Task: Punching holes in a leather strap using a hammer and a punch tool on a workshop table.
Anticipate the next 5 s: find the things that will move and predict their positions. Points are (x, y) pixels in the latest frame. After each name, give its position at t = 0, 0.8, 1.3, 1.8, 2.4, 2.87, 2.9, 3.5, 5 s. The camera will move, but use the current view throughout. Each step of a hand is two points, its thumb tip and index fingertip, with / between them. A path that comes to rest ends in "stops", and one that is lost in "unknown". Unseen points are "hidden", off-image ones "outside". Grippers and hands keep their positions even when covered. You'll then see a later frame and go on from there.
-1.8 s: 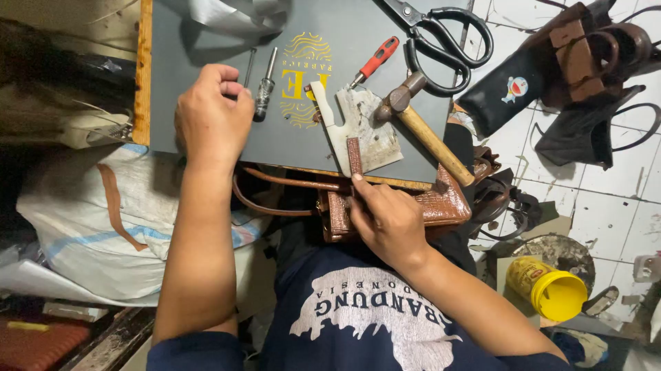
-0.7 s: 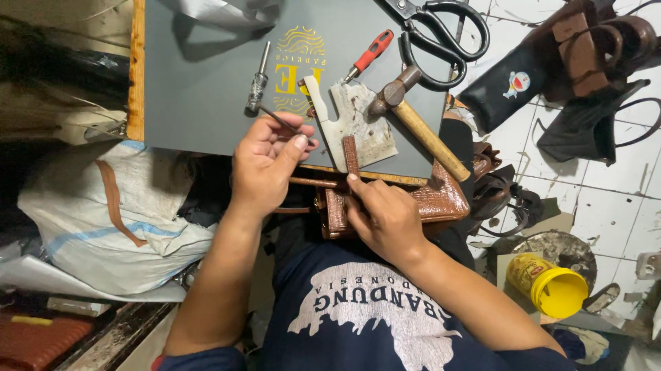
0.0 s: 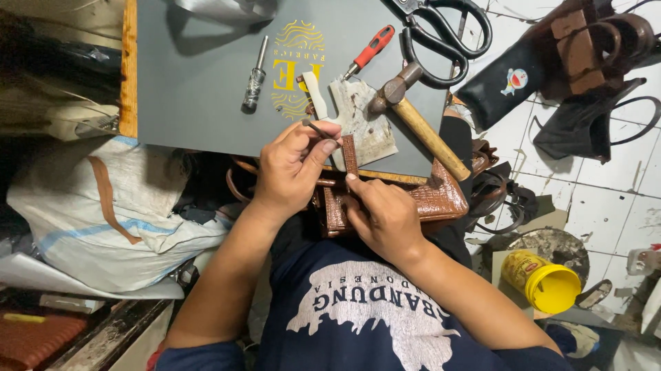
thin dark metal hole punch: (321, 132) (335, 137) (331, 136) (331, 136) (333, 137) (333, 139) (333, 139) (303, 137) (337, 127)
left hand: (329, 140)/(337, 129) (341, 144)/(345, 145) (340, 141)/(339, 145) (340, 142)/(340, 147) (341, 144)/(341, 146) (340, 144)/(344, 144) (340, 144)/(344, 144) (315, 141)/(321, 131) (343, 132)/(344, 138)

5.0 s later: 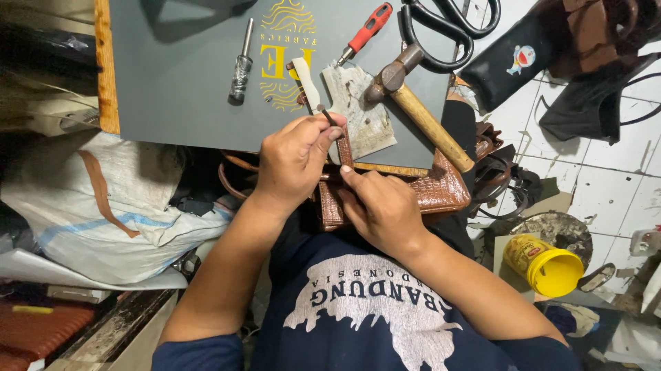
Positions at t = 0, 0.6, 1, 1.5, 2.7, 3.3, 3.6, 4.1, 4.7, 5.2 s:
thin dark metal hole punch: (330, 120) (334, 125) (339, 129) (351, 130) (318, 111) (324, 119) (326, 122) (347, 133) (325, 126) (315, 137)
ball-peen hammer with wooden handle: (419, 113) (417, 113) (441, 123) (421, 160) (388, 176) (389, 175) (388, 176) (485, 213) (391, 182) (392, 181)
left hand: (336, 125)/(338, 131) (336, 133)/(346, 129) (337, 135)/(345, 127) (325, 140)/(343, 131) (323, 117)/(331, 125) (331, 126)/(335, 131) (330, 128)/(335, 131) (333, 139)/(343, 131) (333, 133)/(335, 132) (325, 143)/(333, 139)
right hand: (343, 190)/(340, 172) (418, 137)/(446, 110) (430, 159)/(446, 137) (435, 197)/(462, 156) (395, 203)/(400, 176) (397, 202)/(403, 172) (395, 201)/(401, 173) (472, 235)/(496, 239) (398, 206)/(403, 180) (398, 205)/(404, 178)

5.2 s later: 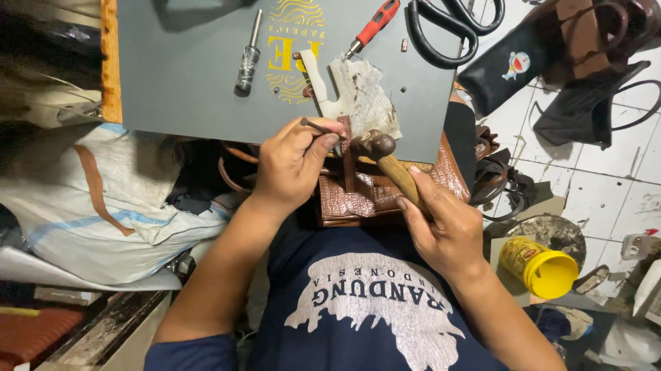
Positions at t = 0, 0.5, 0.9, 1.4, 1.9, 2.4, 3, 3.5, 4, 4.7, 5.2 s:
thin dark metal hole punch: (321, 128) (312, 126) (315, 136) (321, 124) (325, 126) (340, 132) (338, 133) (318, 123) (322, 125) (347, 141) (331, 123)
ball-peen hammer with wooden handle: (397, 172) (393, 178) (384, 188) (406, 179) (423, 185) (447, 176) (393, 172) (392, 172) (392, 171) (458, 205) (391, 176)
left hand: (330, 133)/(338, 129) (325, 128)/(333, 124) (328, 134)/(336, 132) (330, 129)/(333, 130) (333, 130)/(336, 132) (338, 141)/(347, 132) (343, 137)/(344, 132) (328, 130)/(328, 136) (332, 132)/(333, 136) (334, 144)/(346, 136) (340, 130)/(337, 135)
right hand: (402, 198)/(408, 170) (401, 202)/(406, 179) (403, 206)/(402, 184) (411, 202)/(420, 174) (425, 209)/(437, 184) (447, 205)/(473, 172) (403, 200)/(409, 173) (397, 197)/(402, 168) (399, 197)/(403, 167) (454, 224)/(487, 228) (399, 202)/(403, 174)

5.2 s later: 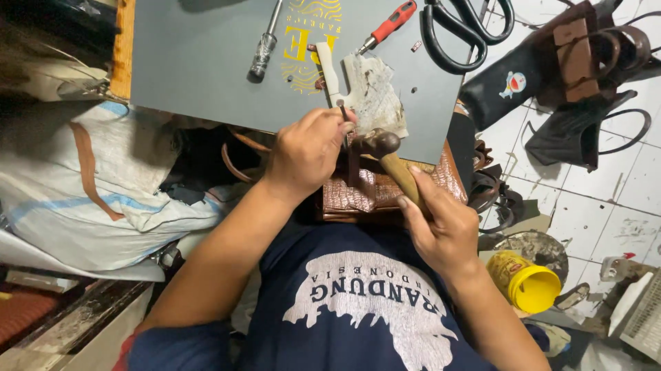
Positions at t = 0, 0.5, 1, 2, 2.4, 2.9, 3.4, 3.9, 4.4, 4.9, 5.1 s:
thin dark metal hole punch: (344, 113) (336, 112) (348, 120) (320, 100) (324, 113) (327, 116) (329, 118) (342, 122) (338, 118) (334, 114) (328, 114)
ball-peen hammer with wooden handle: (398, 171) (399, 170) (400, 169) (396, 169) (400, 169) (407, 172) (407, 171) (408, 167) (413, 157) (398, 169) (397, 169)
left hand: (352, 121)/(348, 126) (347, 120)/(346, 126) (352, 126)/(355, 126) (334, 107)/(341, 105) (340, 115)/(344, 113) (343, 116)/(348, 114) (344, 118)/(346, 117) (352, 120)/(355, 116) (342, 130)/(355, 116) (345, 118)/(342, 120) (340, 118)/(343, 120)
right hand: (402, 197)/(409, 169) (403, 198)/(412, 169) (406, 198)/(414, 170) (400, 197)/(408, 170) (405, 195)/(413, 168) (413, 198)/(421, 171) (412, 197)/(422, 171) (418, 195)/(426, 166) (423, 187)/(441, 151) (402, 195)/(409, 168) (400, 195)/(409, 167)

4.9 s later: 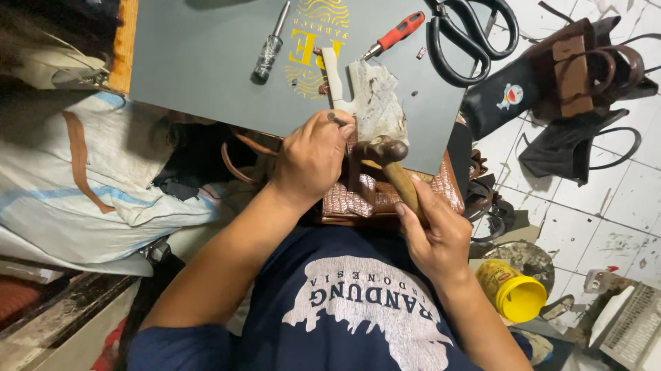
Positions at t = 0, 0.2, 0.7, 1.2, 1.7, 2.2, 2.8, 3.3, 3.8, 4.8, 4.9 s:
thin dark metal hole punch: (338, 121) (333, 120) (330, 129) (331, 127) (334, 128) (359, 135) (360, 134) (351, 131) (334, 126) (327, 131) (327, 130)
ball-peen hammer with wooden handle: (399, 178) (398, 178) (397, 180) (404, 182) (405, 182) (460, 192) (441, 183) (428, 176) (400, 182) stops
left hand: (349, 125)/(346, 127) (345, 125)/(346, 127) (345, 131)/(348, 131) (347, 129)/(350, 129) (348, 130)/(350, 127) (355, 138)/(360, 129) (357, 137)/(363, 129) (356, 134)/(359, 126) (348, 131)/(350, 129) stops
right hand: (401, 204)/(410, 178) (399, 204)/(410, 177) (400, 207)/(410, 179) (408, 208)/(418, 181) (407, 208)/(417, 181) (456, 221)/(484, 189) (441, 211)/(466, 182) (428, 206)/(451, 178) (403, 210)/(414, 182) stops

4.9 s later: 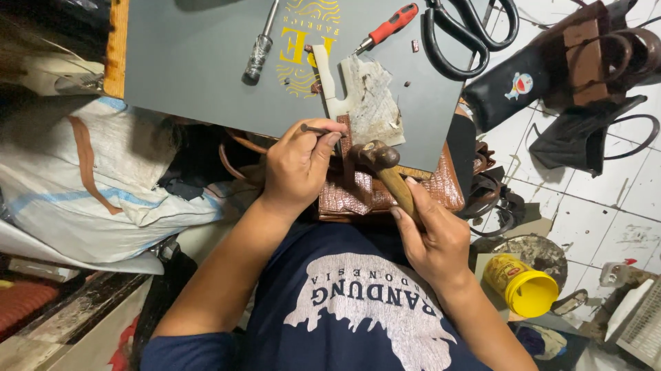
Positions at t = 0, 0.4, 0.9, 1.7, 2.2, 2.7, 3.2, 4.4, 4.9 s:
thin dark metal hole punch: (317, 130) (320, 130) (344, 139) (319, 128) (318, 129) (319, 130) (324, 132) (314, 125) (311, 126)
ball-peen hammer with wooden handle: (393, 182) (393, 182) (426, 180) (392, 180) stops
left hand: (334, 132)/(341, 131) (336, 131)/(342, 130) (349, 134)/(353, 132) (334, 136)/(335, 133) (333, 133)/(339, 131) (334, 132)/(341, 131) (336, 131)/(343, 132) (330, 126)/(336, 122) (326, 125)/(334, 124)
right hand: (397, 208)/(404, 181) (398, 208)/(405, 182) (434, 212)/(446, 179) (396, 205)/(404, 178) stops

